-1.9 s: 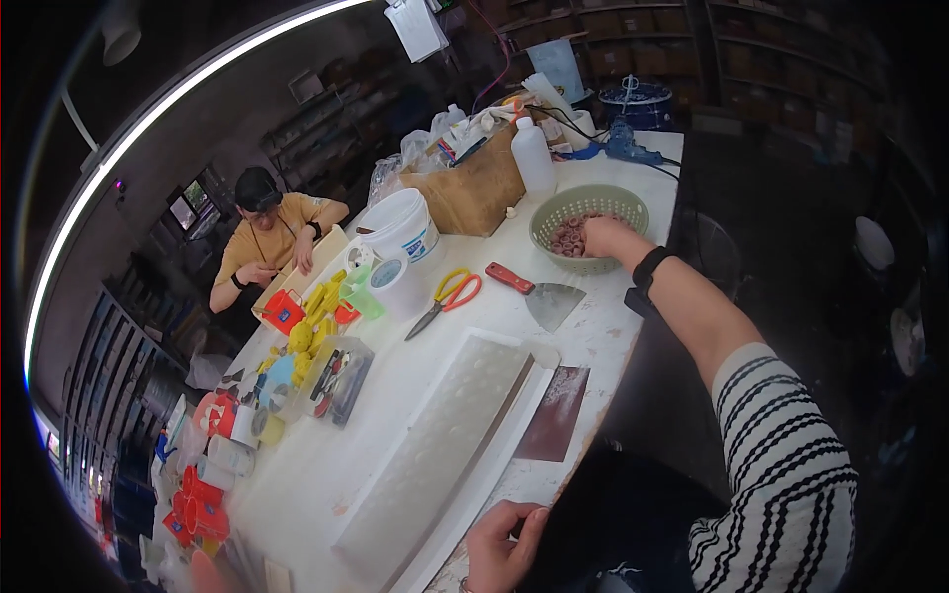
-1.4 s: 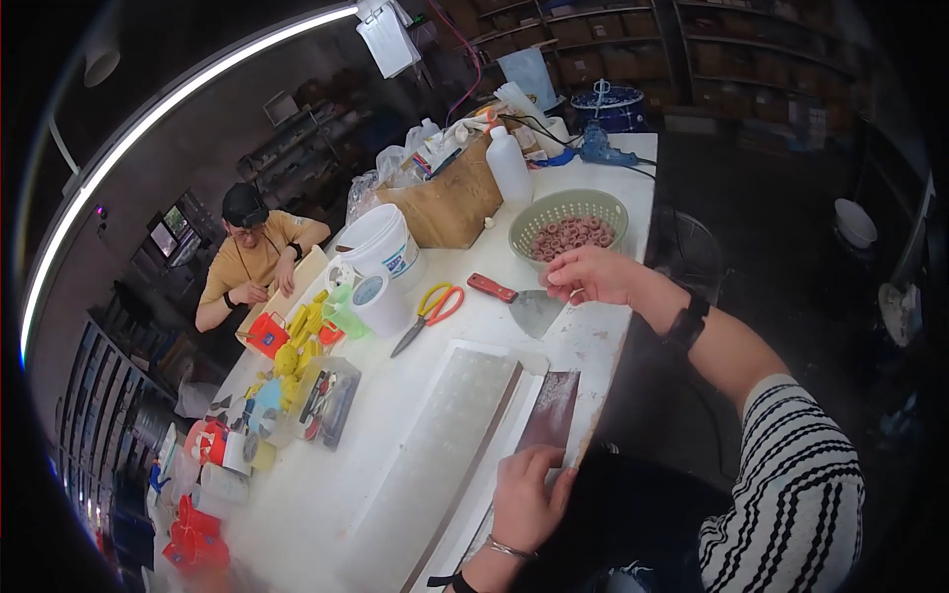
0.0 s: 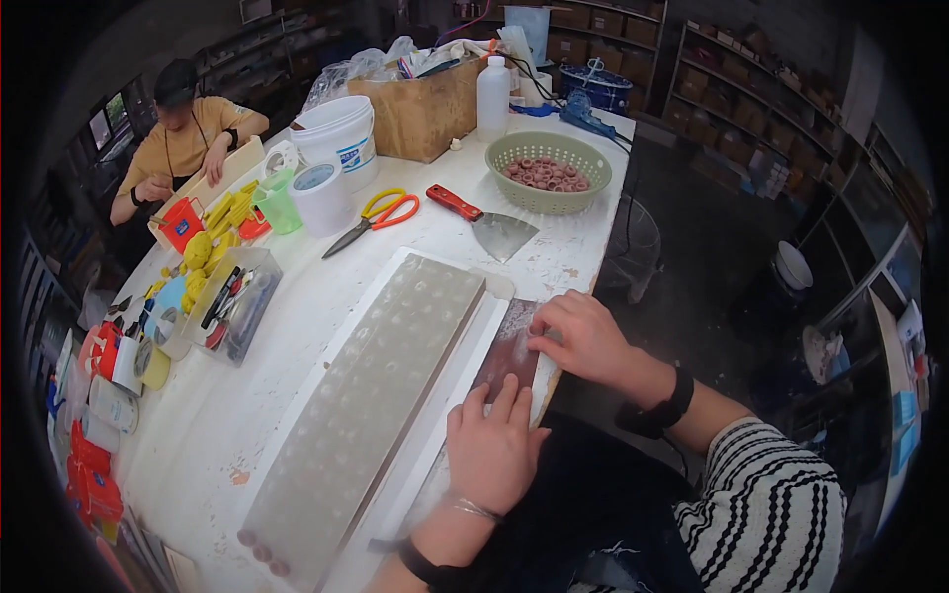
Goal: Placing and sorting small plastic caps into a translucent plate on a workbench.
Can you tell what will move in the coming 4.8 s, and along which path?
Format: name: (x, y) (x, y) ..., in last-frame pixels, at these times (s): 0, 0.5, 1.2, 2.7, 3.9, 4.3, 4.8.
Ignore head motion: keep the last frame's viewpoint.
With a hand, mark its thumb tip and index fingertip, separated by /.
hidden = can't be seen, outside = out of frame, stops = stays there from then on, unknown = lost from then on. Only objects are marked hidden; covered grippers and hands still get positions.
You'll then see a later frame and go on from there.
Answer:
small pink plastic cap: (531, 332) (531, 330) (524, 356) (541, 311) (494, 393) (406, 544) (309, 589)
left hand: (540, 432)/(526, 390) (539, 433)/(525, 391) (540, 437)/(524, 393) (541, 436)/(526, 391) (481, 391)/(499, 375) (395, 538)/(423, 521) outside
right hand: (537, 343)/(543, 330) (542, 339)/(539, 330) (535, 348)/(538, 345) (542, 317)/(546, 315) (518, 408)/(520, 398) (446, 551)/(417, 547) (332, 584)/(319, 585)

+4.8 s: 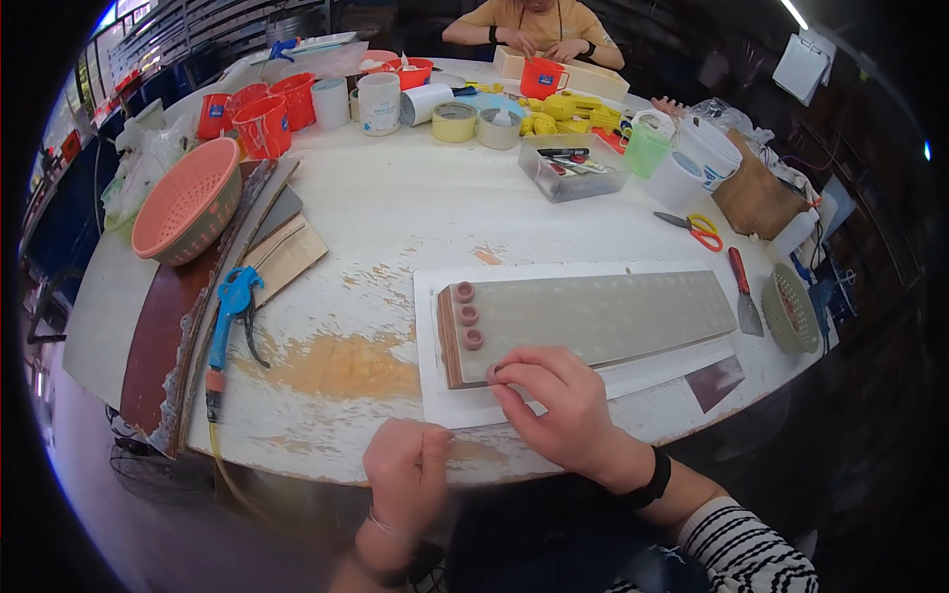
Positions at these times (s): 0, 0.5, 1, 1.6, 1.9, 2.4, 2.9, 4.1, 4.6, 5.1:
small pink plastic cap: (495, 374) (481, 365) stops
small pink plastic cap: (464, 292) (464, 292) (464, 292) (464, 292) (464, 292) (464, 292) (477, 278) (469, 287) stops
left hand: (445, 427)/(448, 442) (448, 439)/(440, 453) (458, 443)/(445, 450) (456, 440)/(444, 446) stops
right hand: (505, 389)/(506, 379) (496, 380)/(496, 368) (496, 380)/(494, 366) (499, 376)/(491, 363) (502, 378)/(488, 364) (515, 336)/(506, 323) (464, 294)/(483, 288) (488, 297)/(470, 285) (488, 301)/(468, 290) (482, 290)/(470, 279)

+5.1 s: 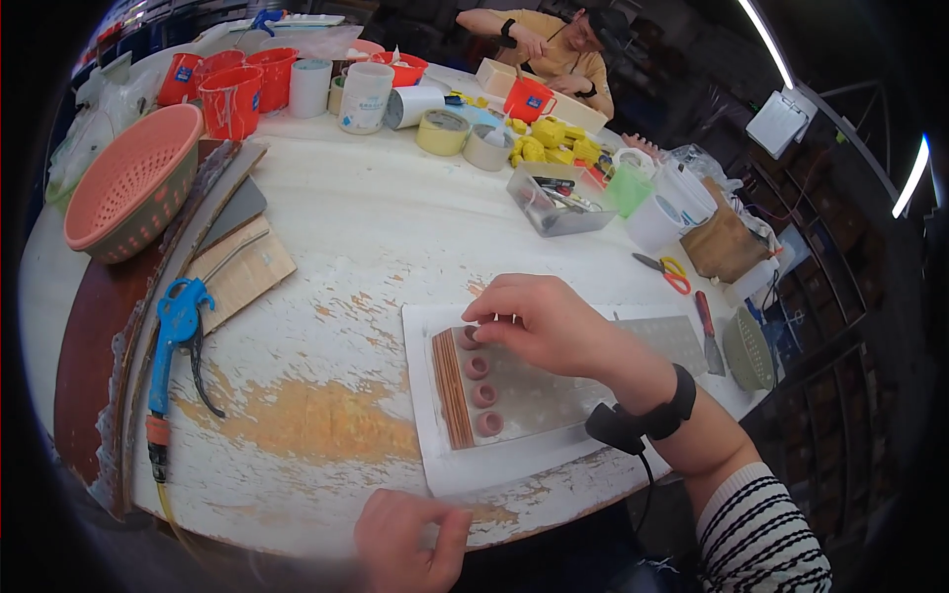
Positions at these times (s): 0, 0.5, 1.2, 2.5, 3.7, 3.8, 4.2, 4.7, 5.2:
left hand: (462, 506)/(446, 514) (468, 512)/(455, 518) (413, 482)/(405, 480) (407, 328)/(402, 332) (433, 324)/(422, 326) (422, 325)/(416, 329) (406, 322)/(407, 326) (396, 313)/(375, 280) (669, 436)/(665, 427)
right hand: (484, 336)/(469, 323) (475, 344)/(478, 334) (470, 338)/(470, 331) (536, 368)/(529, 361) (477, 329)/(469, 313) (533, 322)/(520, 305) (742, 328)/(736, 323) (730, 366)/(729, 367) (737, 346)/(739, 339)

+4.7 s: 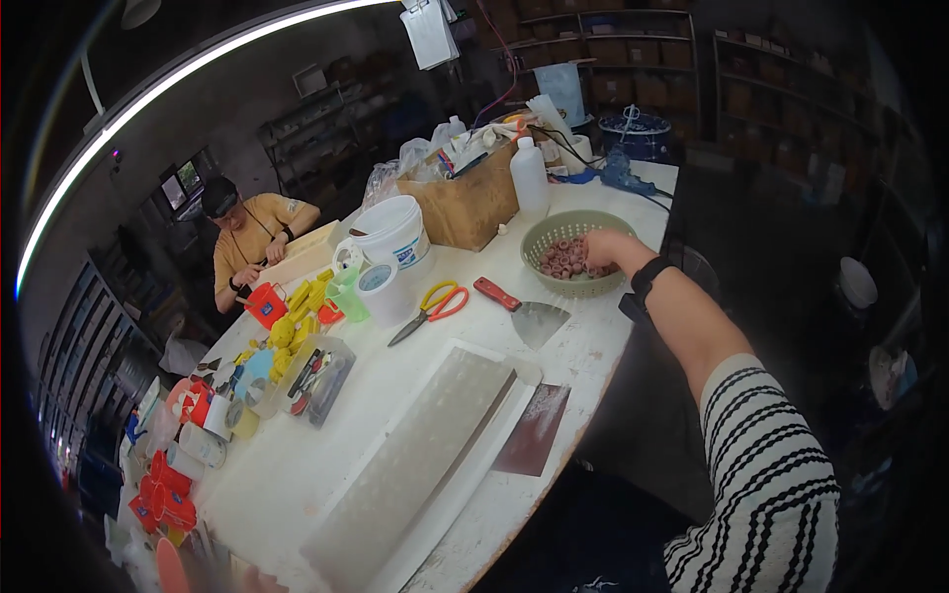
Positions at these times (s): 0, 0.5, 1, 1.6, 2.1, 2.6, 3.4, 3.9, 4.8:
small pink plastic cap: hidden (559, 253) (547, 404) (549, 411) (549, 414) (549, 414) (557, 398) (547, 433) (556, 423)
left hand: (260, 575)/(254, 564) (496, 486)/(490, 479) (555, 487)/(549, 459) (573, 491)/(554, 458) (578, 490)/(557, 457) (580, 491)/(557, 456) (581, 494)/(558, 455) (579, 490)/(557, 455) (582, 481)/(564, 456)
right hand: (591, 266)/(594, 265) (559, 265)/(556, 255) (548, 420)/(542, 404) (548, 425)/(543, 405) (554, 422)/(554, 412) (556, 421)/(554, 412) (563, 404)/(562, 402) (555, 432)/(554, 431) (563, 423)/(562, 418)

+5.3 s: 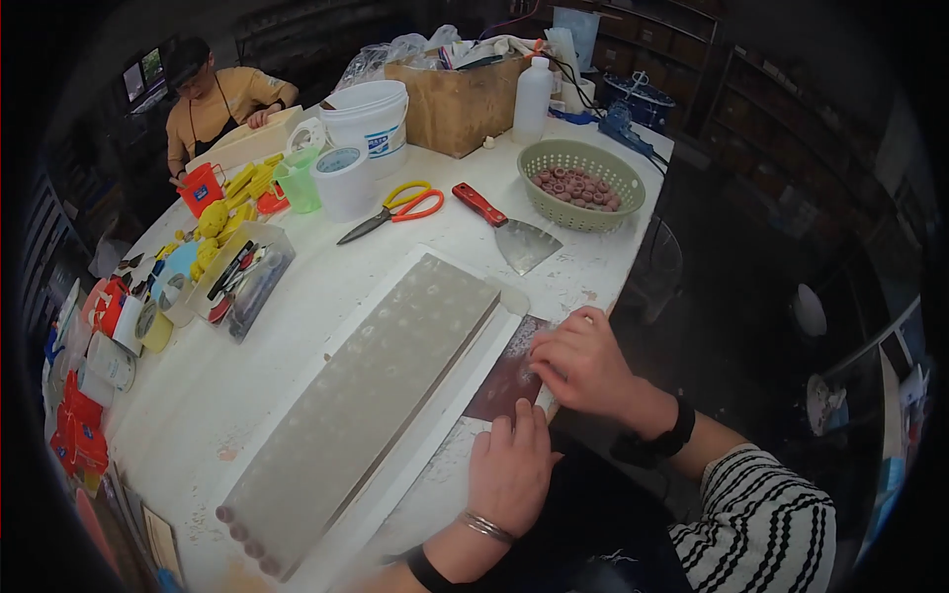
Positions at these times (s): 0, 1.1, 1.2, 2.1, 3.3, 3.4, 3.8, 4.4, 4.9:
small pink plastic cap: (532, 362) (601, 341) (607, 342) (439, 493) (287, 554) stops
left hand: (556, 457)/(539, 407) (569, 450)/(553, 410) (574, 442)/(562, 399) (426, 483)/(428, 464) outside outside outside outside outside
right hand: (539, 363)/(548, 365) (605, 343)/(607, 344) (608, 348)/(609, 342) (454, 468)/(439, 483) (311, 555)/(295, 552) (310, 552)/(294, 549) (315, 551)/(297, 549) (322, 554)/(297, 551) (317, 537)/(294, 535)

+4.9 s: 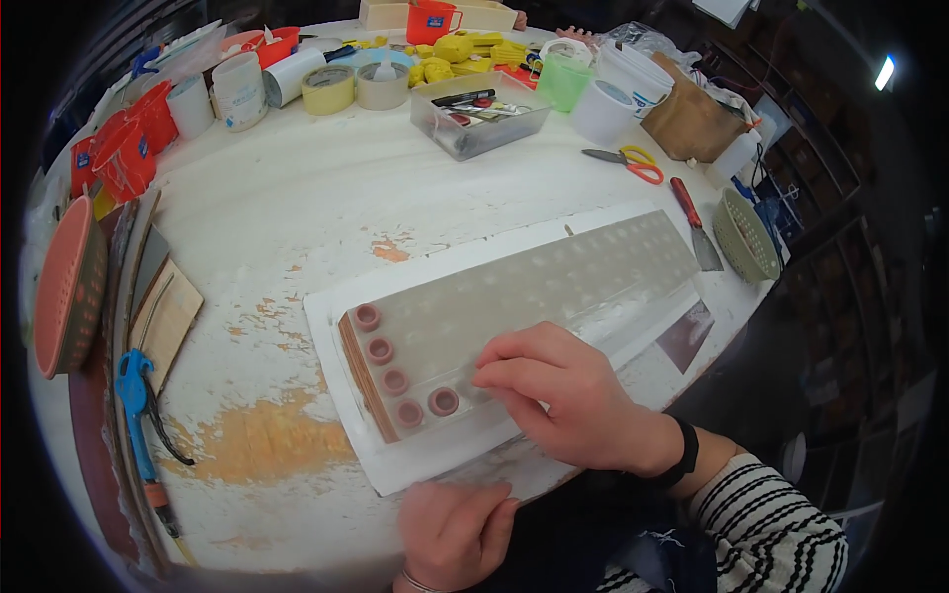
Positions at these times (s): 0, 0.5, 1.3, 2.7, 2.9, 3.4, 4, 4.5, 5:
green perforated basket: (746, 234) (746, 234) (746, 234) (746, 234) (745, 236) (742, 237) (763, 247) stops
red-handled metal scraper: (697, 227) (697, 227) (697, 227) (711, 180) stops
left hand: (511, 493)/(505, 490) (508, 497)/(499, 495) (466, 485)/(451, 473) (427, 457)/(415, 473) (439, 465)/(423, 481) (444, 454)/(426, 455) (448, 456)/(440, 460) (638, 416)/(640, 397) (660, 411)/(666, 367)
right hand: (501, 391)/(485, 377) (456, 418)/(441, 392) (712, 262)/(716, 244) (695, 166)/(700, 162) (707, 235)/(716, 234) (695, 265)/(697, 266) (675, 232)/(675, 229) (691, 333)/(690, 322) (684, 345)/(689, 335)

